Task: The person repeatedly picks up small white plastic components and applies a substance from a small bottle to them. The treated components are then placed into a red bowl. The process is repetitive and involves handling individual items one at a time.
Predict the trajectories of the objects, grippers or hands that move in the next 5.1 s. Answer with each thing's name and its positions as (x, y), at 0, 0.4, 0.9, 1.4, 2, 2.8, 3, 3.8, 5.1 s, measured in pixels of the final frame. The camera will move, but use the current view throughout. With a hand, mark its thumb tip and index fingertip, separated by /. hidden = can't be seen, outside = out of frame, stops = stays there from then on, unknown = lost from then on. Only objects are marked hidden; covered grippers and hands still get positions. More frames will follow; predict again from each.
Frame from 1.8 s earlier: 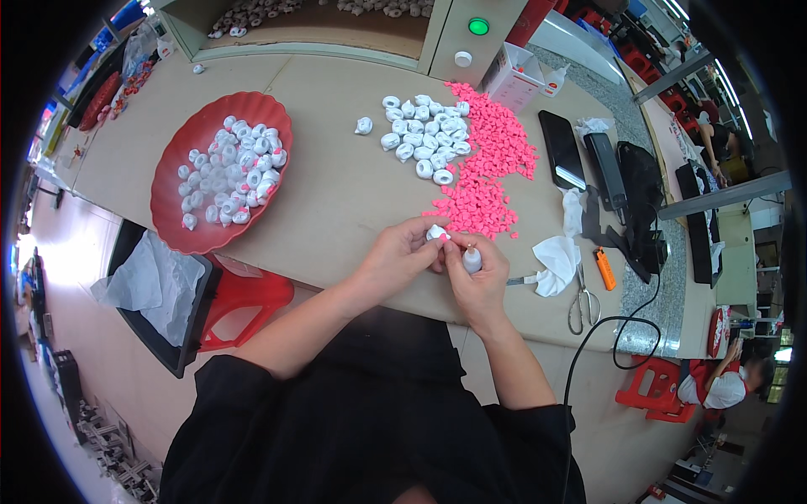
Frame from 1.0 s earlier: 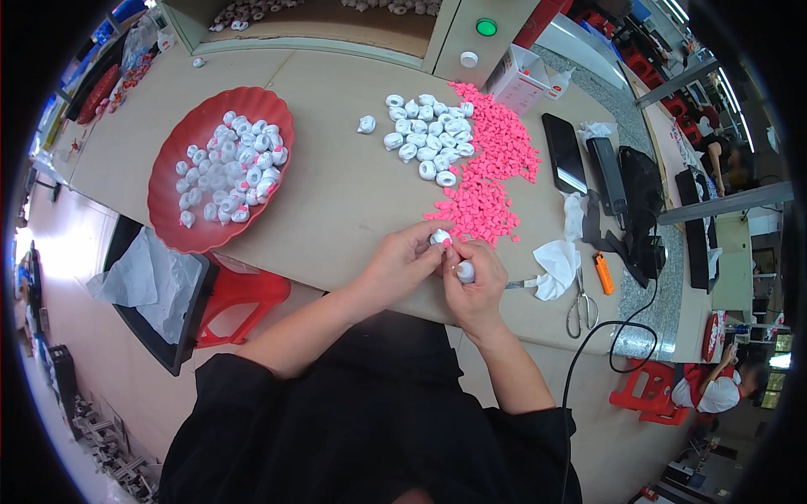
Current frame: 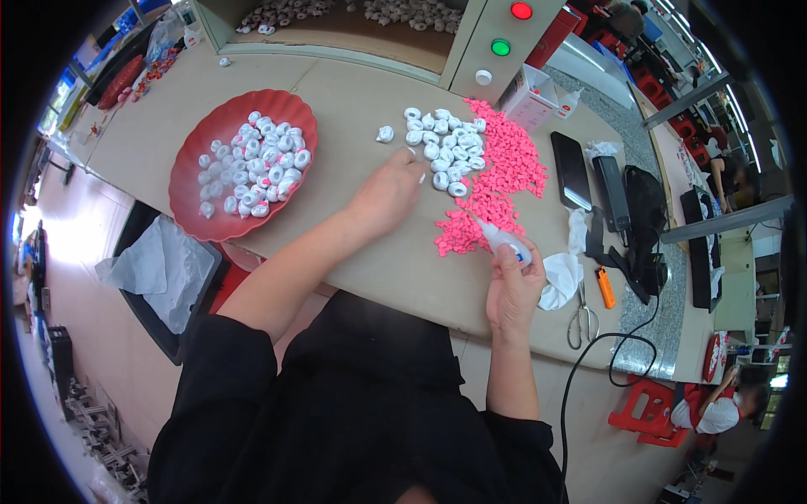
small glue bottle: (506, 243) (512, 241) (493, 257) (488, 257) (487, 255) (491, 257) (490, 257) (488, 256) (514, 274)
white plastic component: (419, 169) (430, 227) (433, 231) stops
left hand: (413, 188)/(423, 167) (434, 237)/(437, 215) (432, 243)/(437, 224) stops
right hand: (506, 246)/(515, 232) (516, 235)/(513, 226) (486, 260)/(498, 247) (481, 259)/(494, 246) stops

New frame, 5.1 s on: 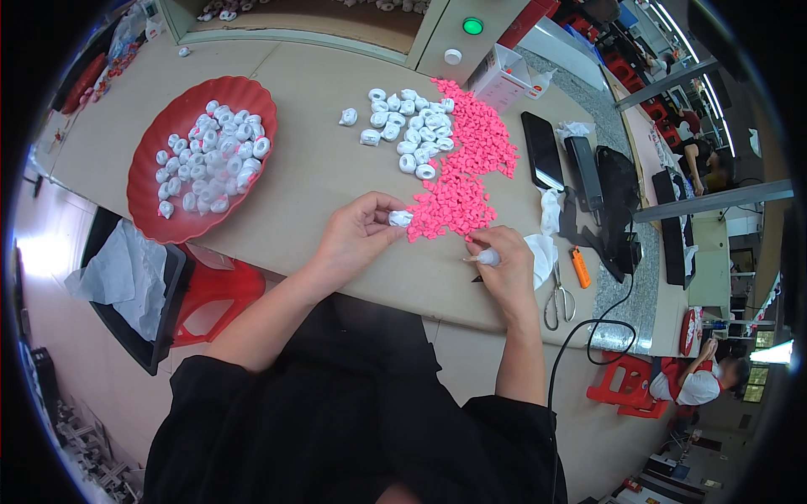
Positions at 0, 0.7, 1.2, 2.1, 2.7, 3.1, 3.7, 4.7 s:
small glue bottle: (487, 257) (462, 242) (454, 239) (431, 259) (428, 256) (447, 228) (503, 225) (466, 244)
white plastic component: (369, 137) (369, 137) (369, 137) (369, 137) (369, 137) (369, 137) (395, 205) (403, 220)
left hand: (402, 231)/(403, 209) (404, 231)/(412, 212) (403, 235)/(414, 220) (401, 226)/(409, 216) (400, 225)/(407, 216) (273, 148)/(271, 128) (397, 214)/(399, 193) (406, 232)/(406, 210)
right hand: (474, 248)/(478, 237) (425, 232)/(425, 225) (418, 232)/(423, 227) (413, 239)/(417, 229) (411, 236)/(416, 230) (439, 223)/(446, 210) (505, 226)/(506, 212) (458, 246)/(472, 234)

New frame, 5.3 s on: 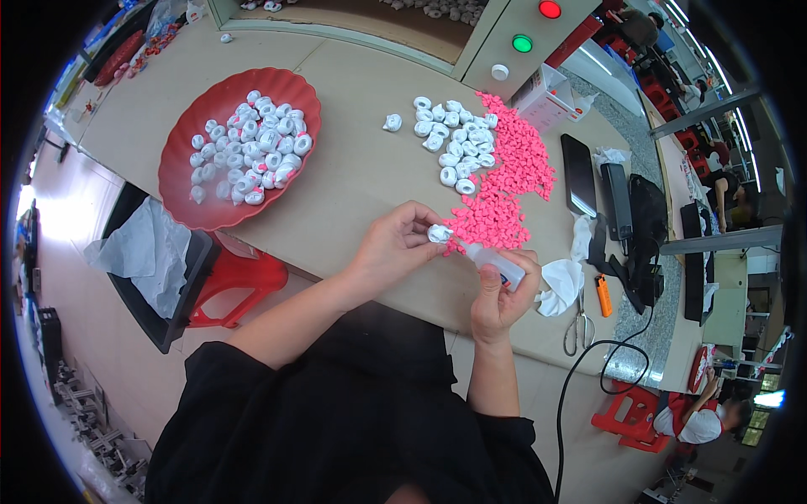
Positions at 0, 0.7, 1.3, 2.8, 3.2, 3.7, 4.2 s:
small glue bottle: (496, 263) (497, 264) (494, 265) (528, 265) (491, 255) (484, 255) (468, 268)
tiny pink plastic piece: hidden hidden hidden (500, 246) (451, 245) stops
right hand: (484, 264)/(503, 254) (489, 264)/(505, 255) (485, 264)/(501, 254) (503, 251)/(506, 246) (458, 246)/(463, 241) (452, 243)/(454, 238) (447, 253)/(453, 244)

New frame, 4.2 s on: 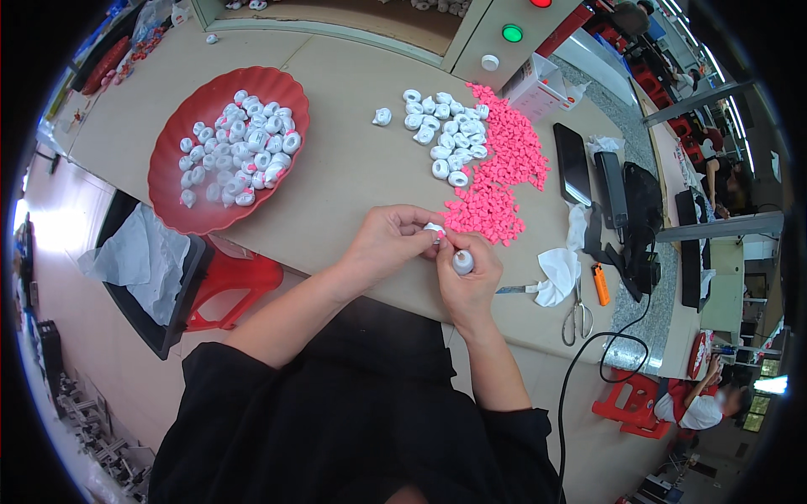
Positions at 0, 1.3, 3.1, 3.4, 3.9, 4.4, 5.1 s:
small glue bottle: (463, 261) (476, 241) (483, 258) stops
white plastic component: (434, 231) (286, 132) (291, 117) stops
white plastic component: (382, 116) (382, 116) (425, 225) stops
tiny pink plastic piece: (440, 234) (297, 131) hidden hidden hidden hidden hidden
left hand: (435, 233)/(445, 220) (308, 149)/(301, 127) (426, 236)/(431, 216) stops
right hand: (442, 247)/(447, 237) (462, 236)/(469, 223) (472, 260)/(489, 247) stops

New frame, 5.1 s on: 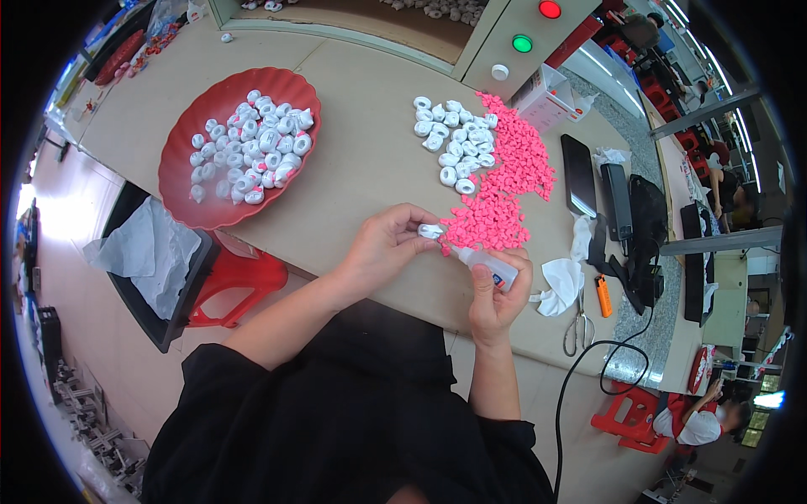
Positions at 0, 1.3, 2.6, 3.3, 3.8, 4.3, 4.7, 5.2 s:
small glue bottle: (490, 266) (508, 272) (483, 264) (468, 270) (474, 262) (474, 261) (478, 244) (537, 248)
white plastic component: (430, 231) (429, 225) (437, 244) (433, 239) (434, 235) (422, 225) (356, 164) (275, 96)
white plastic component: (448, 176) (448, 176) (448, 176) (448, 176) (448, 176) (448, 176) (449, 178) (434, 214)
tiny pink plastic piece: hidden hidden (442, 249) (439, 244) (439, 240) (428, 230) hidden hidden
left hand: (432, 243)/(437, 224) (427, 234)/(433, 216) (433, 250)/(447, 237) (435, 242)/(444, 231) (434, 236)/(443, 229) (415, 219)/(420, 206) (428, 186)/(438, 168) (435, 218)/(440, 204)
right hand: (477, 265)/(494, 254) (490, 275)/(508, 260) (446, 252)/(454, 249) (441, 250)/(445, 243) (442, 246)/(445, 240) (445, 244)/(454, 239) (475, 239)/(479, 227) (537, 246)/(540, 233)

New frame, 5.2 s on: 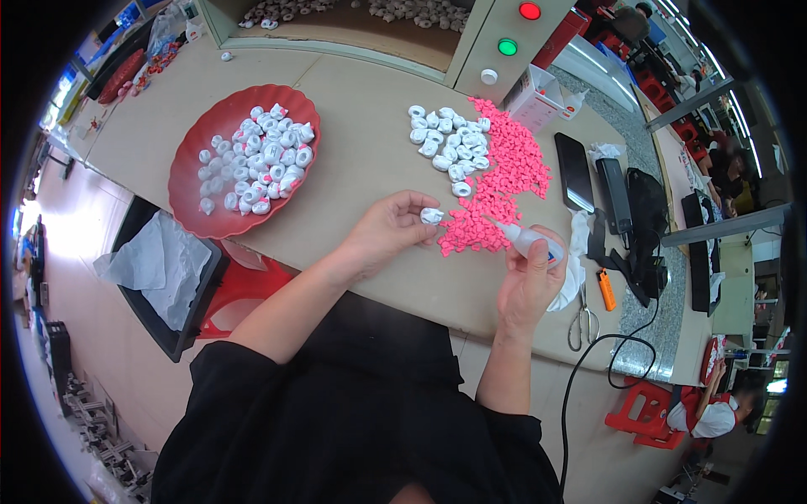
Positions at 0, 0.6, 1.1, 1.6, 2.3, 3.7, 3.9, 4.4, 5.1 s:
small glue bottle: (532, 243) (488, 254) (486, 253) (486, 251) (488, 253) (513, 261) (478, 266) (477, 266) (479, 247)
white plastic component: (431, 217) (433, 223) (435, 224) (434, 223) (434, 222) (428, 215) (429, 216) (431, 218) (439, 234)
tiny pink plastic piece: hidden hidden hidden hidden hidden hidden hidden (460, 251) (446, 240)
left hand: (433, 221)/(438, 208) (432, 233)/(440, 217) (434, 234)/(441, 218) (434, 235)/(440, 219) (435, 235)/(438, 218) (431, 225)/(433, 210) (433, 227)/(435, 212) (432, 229)/(436, 211) (435, 242)/(449, 227)
right hand: (531, 241)/(535, 229) (478, 255)/(494, 245) (476, 254)/(491, 243) (476, 252)/(492, 242) (475, 253)/(493, 243) (489, 258)/(499, 247) (470, 262)/(473, 252) (469, 263)/(472, 249) (451, 241)/(454, 237)

